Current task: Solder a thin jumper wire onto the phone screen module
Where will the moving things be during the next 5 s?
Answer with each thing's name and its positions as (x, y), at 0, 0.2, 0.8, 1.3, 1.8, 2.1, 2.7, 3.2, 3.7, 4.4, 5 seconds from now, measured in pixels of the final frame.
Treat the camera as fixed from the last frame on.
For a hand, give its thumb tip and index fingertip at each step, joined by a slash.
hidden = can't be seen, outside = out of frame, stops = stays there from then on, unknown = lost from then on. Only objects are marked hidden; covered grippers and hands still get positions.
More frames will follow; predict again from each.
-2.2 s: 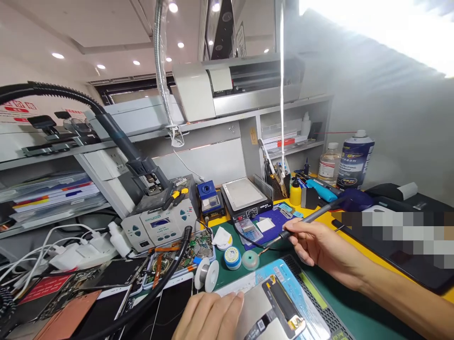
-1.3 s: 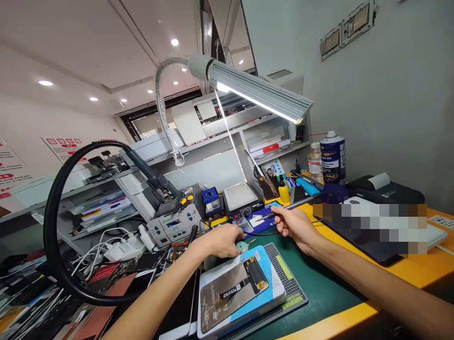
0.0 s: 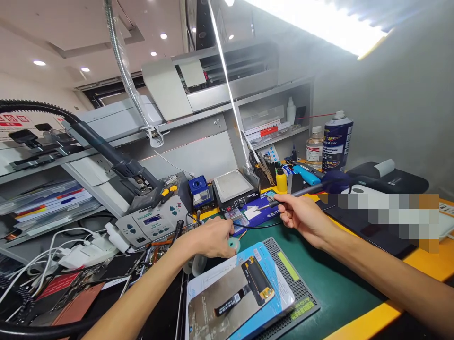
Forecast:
grey soldering iron: (286, 198) (287, 199) (280, 210) (271, 223) (268, 224) (266, 225) (267, 223) (266, 223) (270, 222) stops
small green wire spool: (233, 245) (232, 240) (207, 278) (213, 287) (213, 287) (215, 290) (216, 290) (214, 287) (215, 287) (215, 287) (213, 283)
left hand: (234, 248)/(232, 237) (238, 241)/(234, 233) (223, 280)/(221, 276) (224, 289)/(230, 282) (223, 281)/(229, 281) (224, 289)/(230, 283) (224, 289)/(230, 281) (223, 284)/(228, 274) (224, 282)/(229, 273) (223, 286)/(225, 273) (224, 286)/(222, 278)
right hand: (271, 194)/(269, 197) (271, 193)/(269, 196) (257, 216)/(265, 225) (250, 237)/(259, 243) (247, 235)/(263, 248) (245, 234)/(261, 248) (246, 235)/(263, 249) (246, 238)/(263, 251) (246, 238)/(266, 250) (247, 244)/(266, 250) (248, 232)/(263, 246)

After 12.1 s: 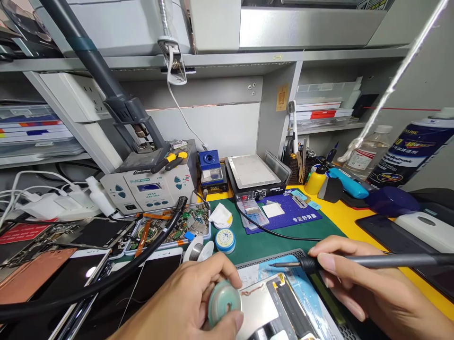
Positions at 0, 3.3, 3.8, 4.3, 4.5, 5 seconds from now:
grey soldering iron: (358, 262) (404, 254) (400, 254) (403, 255) (395, 253) (396, 251)
small green wire spool: (224, 304) (173, 294) (167, 295) (158, 278) (168, 280) (234, 282)
left hand: (236, 312)/(238, 296) outside/(206, 339) (176, 301)/(179, 275) (153, 264)/(173, 262) (169, 265)/(184, 268) (247, 287)/(236, 292)
right hand: (320, 248)/(312, 267) (359, 236)/(321, 234) (345, 237)/(320, 246) (359, 242)/(323, 247) (356, 240)/(323, 250) (344, 234)/(322, 247)

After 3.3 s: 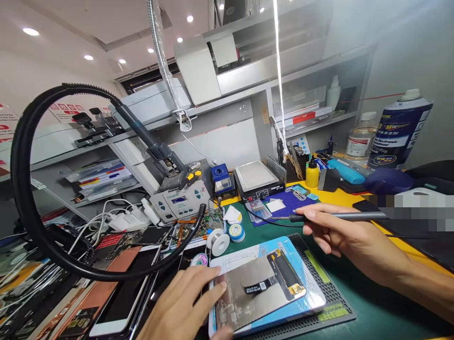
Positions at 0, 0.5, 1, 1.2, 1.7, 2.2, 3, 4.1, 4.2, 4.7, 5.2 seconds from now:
grey soldering iron: (340, 217) (339, 218) (338, 217) (333, 217) (337, 216) (319, 232) (303, 232) stops
small green wire spool: (200, 261) (198, 265) (191, 251) (196, 251) (231, 246) (236, 244) stops
left hand: (218, 321)/(222, 285) (204, 269)/(205, 257) (187, 242)/(199, 245) (196, 242)/(206, 247) (240, 249)/(237, 257) (240, 248)/(242, 247) (241, 250)/(243, 254) (241, 249)/(243, 252) (241, 249)/(243, 250) (241, 250)/(243, 250) (238, 249)/(242, 249)
right hand: (304, 209)/(296, 215) (300, 211)/(295, 223) (303, 212)/(297, 224) (302, 211)/(297, 225) (301, 210)/(297, 223) (290, 236)/(293, 251) (278, 234)/(297, 259) (280, 236)/(296, 259) (280, 236)/(296, 259) (279, 235)/(298, 260) (279, 232)/(303, 257)

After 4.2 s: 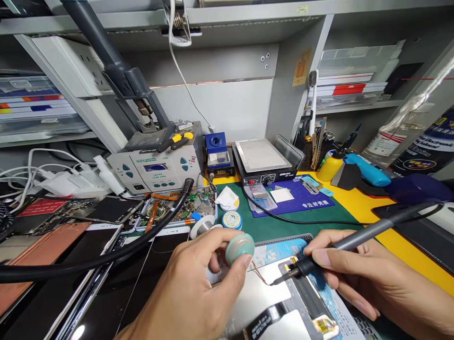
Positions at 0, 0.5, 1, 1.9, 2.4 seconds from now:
right hand: (308, 245)/(319, 274) (307, 242)/(323, 277) (308, 239)/(332, 274) (306, 237)/(327, 269) (307, 239)/(329, 272)

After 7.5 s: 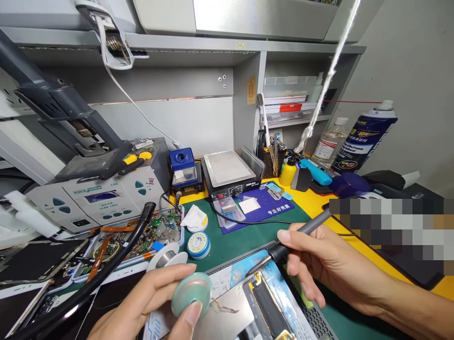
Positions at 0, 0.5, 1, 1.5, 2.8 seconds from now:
grey soldering iron: (294, 240) (292, 242) (294, 251) (288, 258) (286, 263)
right hand: (273, 234)/(293, 263) (272, 236)/(290, 261) (259, 265)/(284, 282) (257, 266)/(287, 286) (259, 269)/(280, 284)

